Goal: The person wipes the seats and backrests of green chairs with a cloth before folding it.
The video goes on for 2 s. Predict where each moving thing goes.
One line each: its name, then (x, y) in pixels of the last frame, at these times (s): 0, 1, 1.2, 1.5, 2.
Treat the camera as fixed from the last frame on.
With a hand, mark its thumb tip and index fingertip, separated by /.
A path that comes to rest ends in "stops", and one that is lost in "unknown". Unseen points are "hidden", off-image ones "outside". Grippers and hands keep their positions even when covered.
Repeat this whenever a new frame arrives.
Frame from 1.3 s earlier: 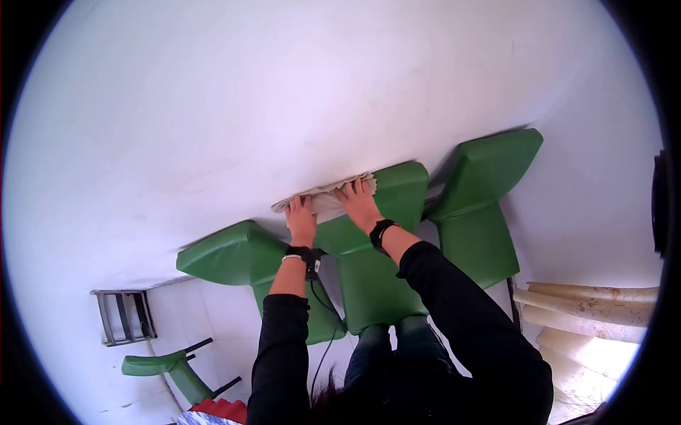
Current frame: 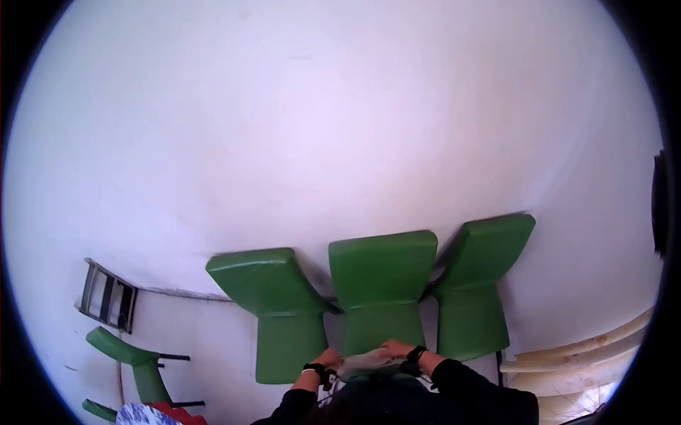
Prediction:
beige cloth: (365, 363) (376, 303) (373, 302) (366, 312) (384, 308)
left hand: (343, 361)/(341, 360) (354, 292)/(369, 286) (354, 289)/(373, 288) (360, 291)/(370, 291) (376, 294)/(383, 291)
right hand: (375, 356)/(380, 353) (386, 310)/(392, 301) (374, 319)/(379, 311) (371, 334)/(377, 325) (381, 316)/(389, 294)

